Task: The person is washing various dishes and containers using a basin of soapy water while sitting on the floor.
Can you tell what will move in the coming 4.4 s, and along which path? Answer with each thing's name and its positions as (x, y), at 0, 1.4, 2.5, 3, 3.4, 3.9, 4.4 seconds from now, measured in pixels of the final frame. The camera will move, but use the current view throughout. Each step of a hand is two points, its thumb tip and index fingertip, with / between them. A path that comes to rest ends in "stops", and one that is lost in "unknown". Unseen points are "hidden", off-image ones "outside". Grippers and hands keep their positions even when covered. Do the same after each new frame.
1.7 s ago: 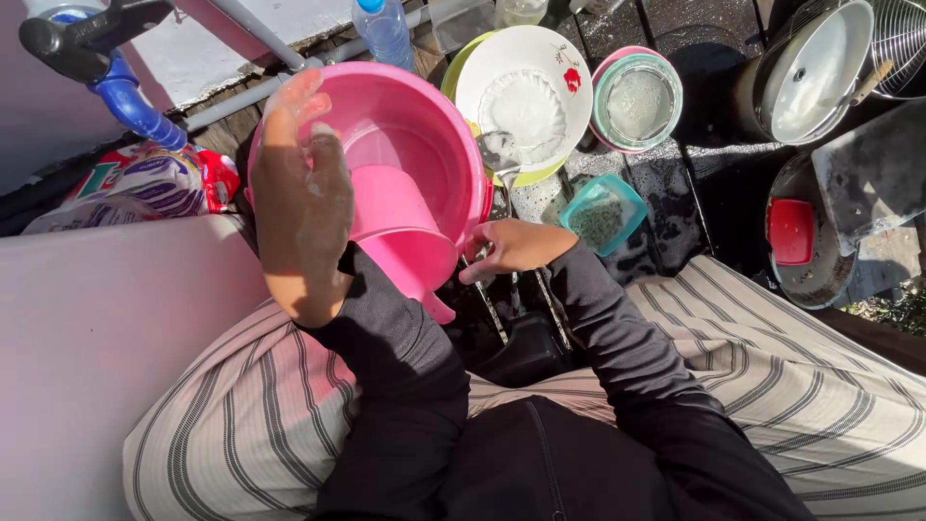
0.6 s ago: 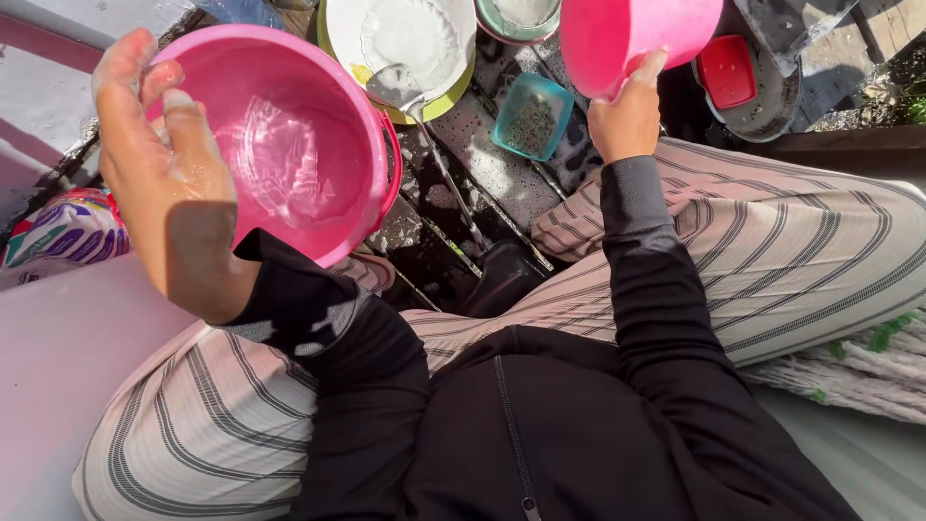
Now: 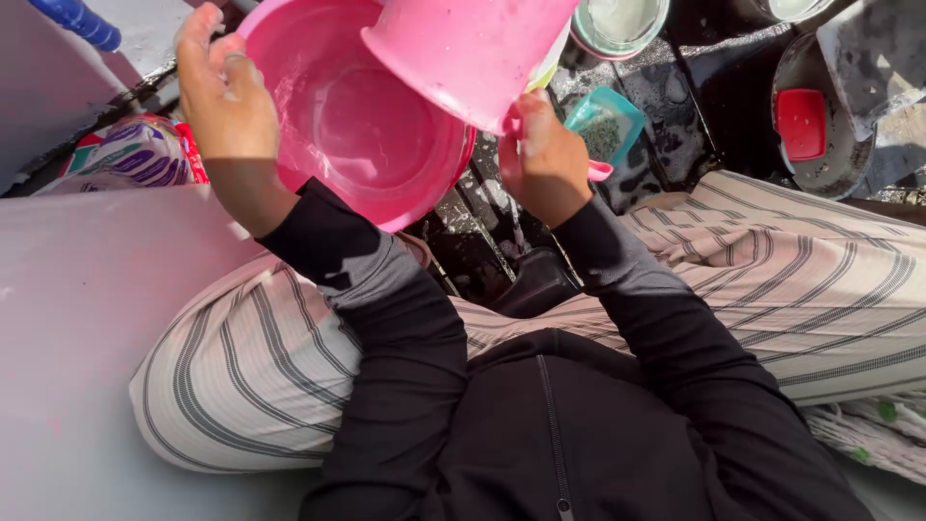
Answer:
pink plastic water dipper: (466, 51) (370, 74) (712, 77) (327, 82) (384, 103) stops
red plastic lid: (800, 123) (800, 123) (800, 123) (800, 123) (800, 123) (808, 125) (809, 92)
left hand: (232, 64)/(205, 13) (216, 57)/(186, 23) (281, 29)/outside (187, 29)/outside outside (641, 120)/(653, 101) (631, 135)/(649, 112)
right hand: (514, 131)/(523, 107) (455, 146)/(445, 110) (674, 142)/(693, 113) (399, 140)/(399, 104) unknown

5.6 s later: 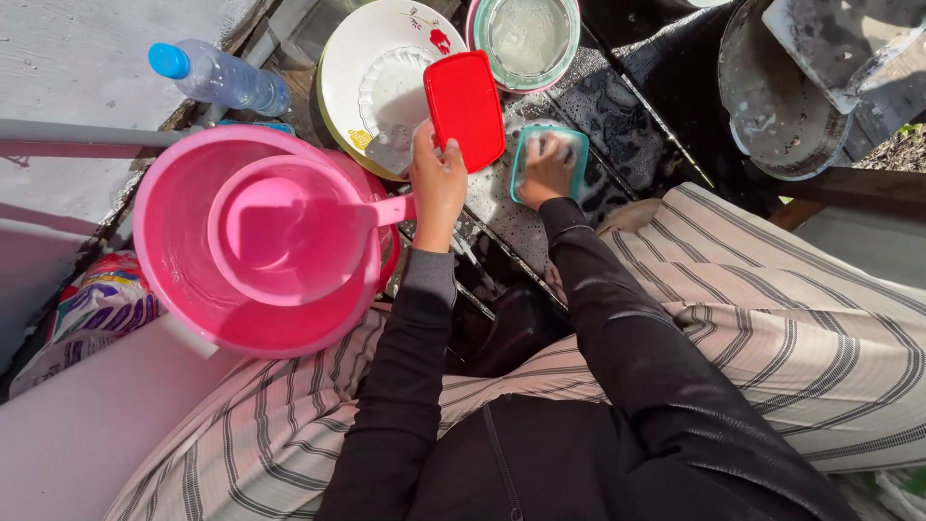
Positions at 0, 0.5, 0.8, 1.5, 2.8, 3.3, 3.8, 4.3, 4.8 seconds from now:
red plastic lid: (464, 110) (464, 115) (484, 117) (504, 161) (466, 131) (460, 59) (360, 59) (360, 83) (360, 83)
gray-green scouring pad: (548, 149) (549, 162) (563, 172) (532, 107) (460, 165) (528, 75) (781, 63) (810, 91) (795, 147)
stained white cutting board: (846, 41) (846, 41) (846, 41) (846, 41) (846, 41) (846, 41) (846, 41) (897, 44) outside
left hand: (452, 141)/(435, 120) (449, 144)/(433, 122) (459, 143)/(442, 113) (492, 163)/(493, 123) (468, 130)/(493, 115) (409, 60)/(415, 73) (384, 63)/(348, 25) (478, 77)/(478, 40) outside
right hand: (522, 178)/(534, 137) (530, 176)/(540, 156) (547, 171)/(574, 149) (511, 93)/(529, 84) (449, 138)/(458, 123) (520, 60)/(525, 49) (859, 32)/(844, 31) (852, 94)/(836, 93) (865, 110)/(881, 71)

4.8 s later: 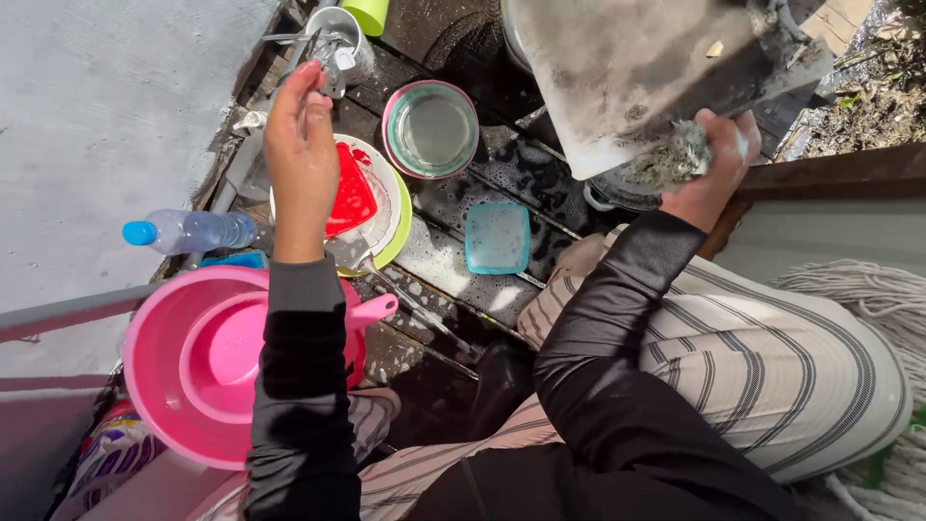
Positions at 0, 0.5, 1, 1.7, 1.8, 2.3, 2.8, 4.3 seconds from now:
gray-green scouring pad: (670, 156) (519, 172) (496, 210) (372, 215) (395, 158) (445, 141) (367, 252) (381, 139)
stained white cutting board: (658, 65) (357, 230) (311, 229) (363, 258) (341, 281) (341, 263) (303, 243) (263, 320)
left hand: (320, 101)/(313, 66) (267, 232)/(260, 194) (277, 287)/(243, 250) (360, 274)/(334, 230) (361, 280)/(337, 234) (333, 281)/(288, 234) (323, 279)/(256, 245) (331, 278)/(342, 269)
right hand: (711, 117)/(715, 85) (520, 144)/(514, 146) (490, 213)/(512, 201) (370, 197)/(377, 171) (391, 150)/(397, 126) (419, 139)/(430, 123) (366, 238)/(363, 219) (373, 118)/(388, 88)

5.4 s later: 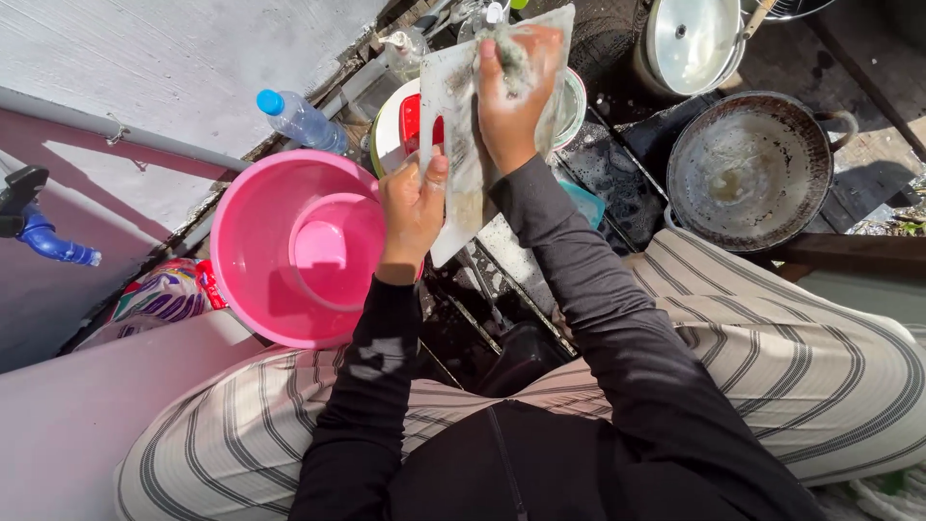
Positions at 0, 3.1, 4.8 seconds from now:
stained white cutting board: (489, 130) (391, 53) (391, 53)
left hand: (442, 156)/(443, 164) outside (603, 209)/(607, 187)

